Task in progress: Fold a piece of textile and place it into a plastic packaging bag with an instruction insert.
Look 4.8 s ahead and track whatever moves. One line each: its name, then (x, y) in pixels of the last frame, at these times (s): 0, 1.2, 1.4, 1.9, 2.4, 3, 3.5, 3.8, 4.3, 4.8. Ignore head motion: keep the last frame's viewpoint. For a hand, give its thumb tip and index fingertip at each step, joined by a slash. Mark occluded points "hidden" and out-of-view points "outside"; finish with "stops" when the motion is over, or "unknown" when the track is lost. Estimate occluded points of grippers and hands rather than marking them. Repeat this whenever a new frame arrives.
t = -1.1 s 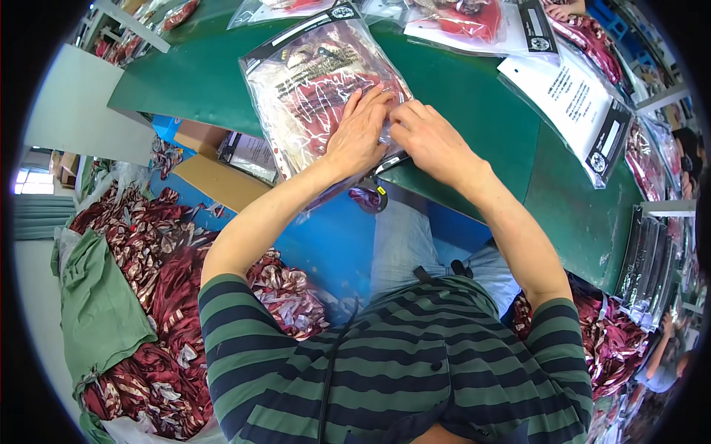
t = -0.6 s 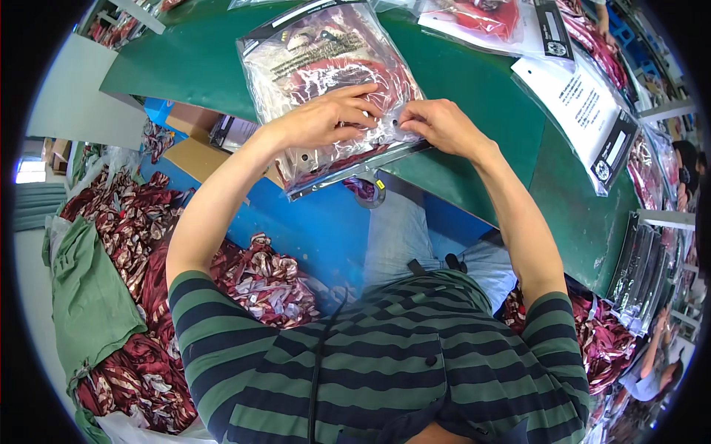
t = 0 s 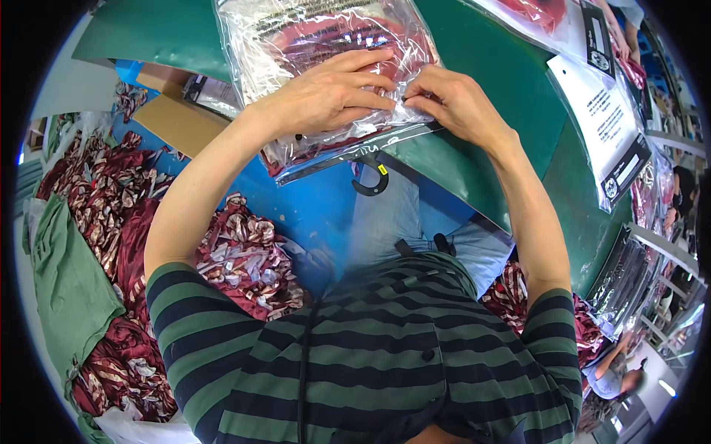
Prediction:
clear plastic bag with folded red textile and hanger hook: (328, 64) (303, 100) (298, 101) (283, 112) (293, 119) (279, 95) (310, 54) (392, 41) (404, 109) (543, 134)
left hand: (366, 109)/(386, 101) (236, 152)/(265, 144) (267, 166)/(283, 159) (281, 189)/(285, 168) (292, 193)/(298, 181) (266, 186)/(296, 162) (344, 192)/(360, 174) (334, 100)/(352, 63) (219, 67)/(197, 33) (411, 38)/(408, 6)
right hand: (414, 102)/(419, 96) (315, 162)/(304, 145) (301, 178)/(294, 169) (299, 182)/(296, 180) (313, 175)/(307, 176) (279, 172)/(297, 150) (445, 152)/(458, 147) (501, 145)/(496, 145) (531, 211)/(520, 188) (577, 232)/(580, 202)

